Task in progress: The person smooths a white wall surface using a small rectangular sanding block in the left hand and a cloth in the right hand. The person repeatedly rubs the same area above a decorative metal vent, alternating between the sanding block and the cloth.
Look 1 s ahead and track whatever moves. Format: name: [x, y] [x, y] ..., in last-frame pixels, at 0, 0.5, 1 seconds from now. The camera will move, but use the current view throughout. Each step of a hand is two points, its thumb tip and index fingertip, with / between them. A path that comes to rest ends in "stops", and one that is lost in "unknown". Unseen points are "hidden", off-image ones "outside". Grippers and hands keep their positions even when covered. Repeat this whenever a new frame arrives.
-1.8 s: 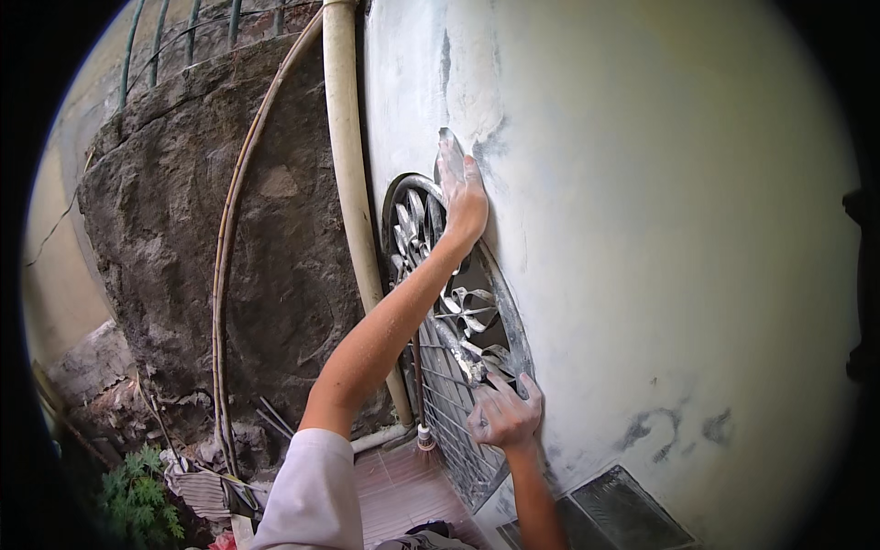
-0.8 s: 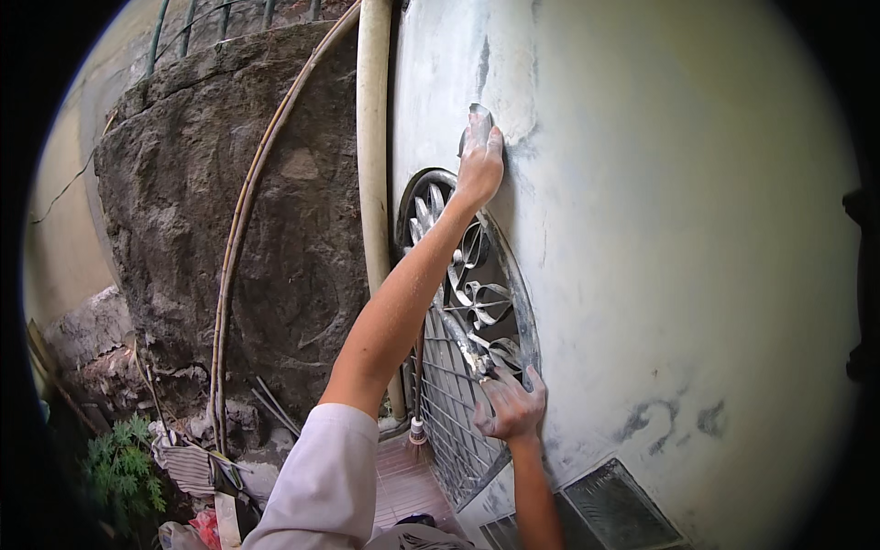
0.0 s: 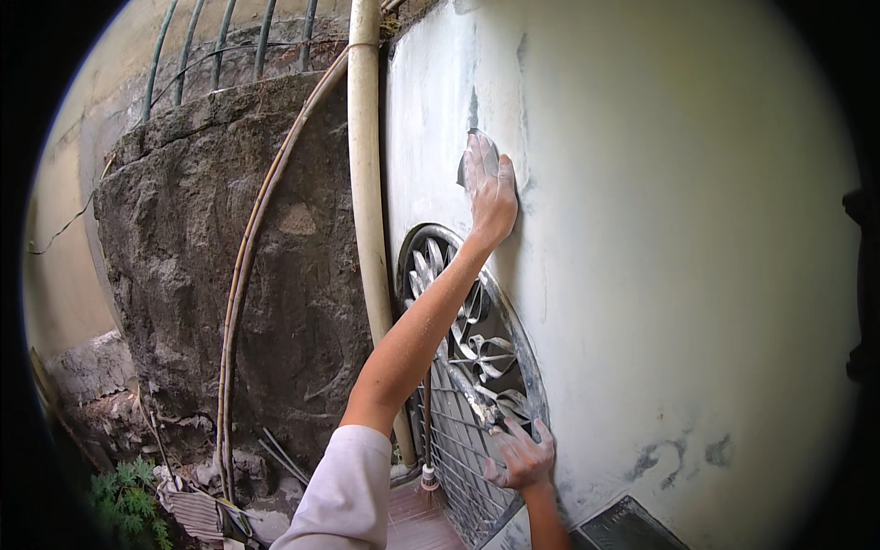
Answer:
gray folded sandpaper sheet: [473, 155] [460, 18] [475, 167]
left hand: [503, 156]/[479, 138] [486, 10]/outside [502, 190]/[482, 152]
right hand: [489, 456]/[496, 440] [475, 463]/[490, 446] [461, 482]/[465, 471]

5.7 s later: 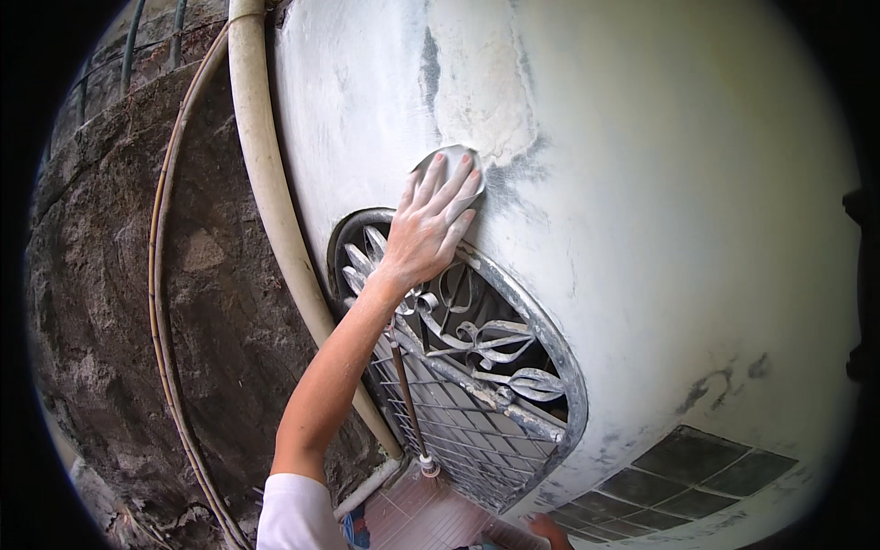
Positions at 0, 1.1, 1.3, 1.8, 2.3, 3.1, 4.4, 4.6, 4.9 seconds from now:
gray folded sandpaper sheet: [448, 175] [566, 409] [649, 373] [692, 371] [693, 379] [693, 377] [637, 236] [559, 25] outside
left hand: [463, 209]/[467, 167] [465, 431]/[470, 418] [501, 272]/[473, 222] [520, 67]/[488, 23] outside [550, 49]/outside [482, 317]/[485, 305] [510, 315]/[511, 308] [523, 316]/[521, 323]
right hand: [519, 517]/[523, 516] [564, 432]/[552, 409] [632, 399]/[632, 361] [677, 392]/[684, 356] [669, 401]/[680, 367] [669, 399]/[678, 365] [631, 265]/[614, 227] [566, 59]/[538, 15] [520, 20]/outside

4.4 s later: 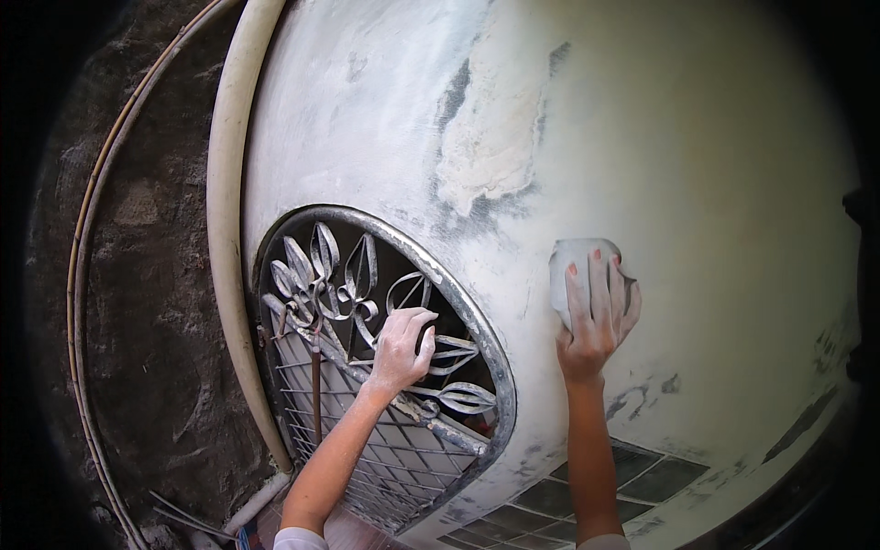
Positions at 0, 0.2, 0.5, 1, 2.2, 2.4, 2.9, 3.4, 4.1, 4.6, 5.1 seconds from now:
gray folded sandpaper sheet: [587, 275] [574, 100] [545, 56] outside [529, 34] [537, 39] [521, 74] [504, 48] [510, 45] [464, 87] [490, 53]
left hand: [426, 330]/[430, 319] [450, 332]/[450, 325] [458, 334]/[452, 342] [448, 327]/[442, 344] stops
right hand: [577, 297]/[572, 266] [566, 127]/[562, 87] [540, 82]/[553, 51] [520, 15]/outside [532, 61]/[531, 23] [540, 66]/[534, 29] [541, 102]/[521, 62] [518, 77]/[506, 42] [523, 66]/[515, 32] [492, 99]/[465, 74] [513, 73]/[506, 48]

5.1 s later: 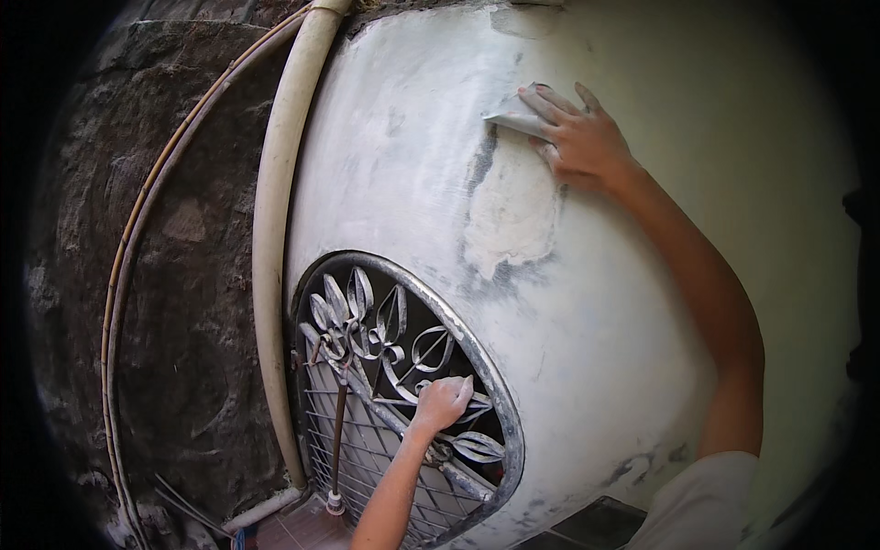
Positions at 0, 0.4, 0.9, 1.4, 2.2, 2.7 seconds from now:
gray folded sandpaper sheet: [521, 113] [536, 110] [549, 75] [542, 38] [447, 176] [495, 145]
right hand: [542, 134]/[536, 106] [561, 128]/[555, 103] [563, 114]/[568, 99] [554, 72]/[568, 77] [476, 181]/[446, 165] [523, 183]/[505, 149]

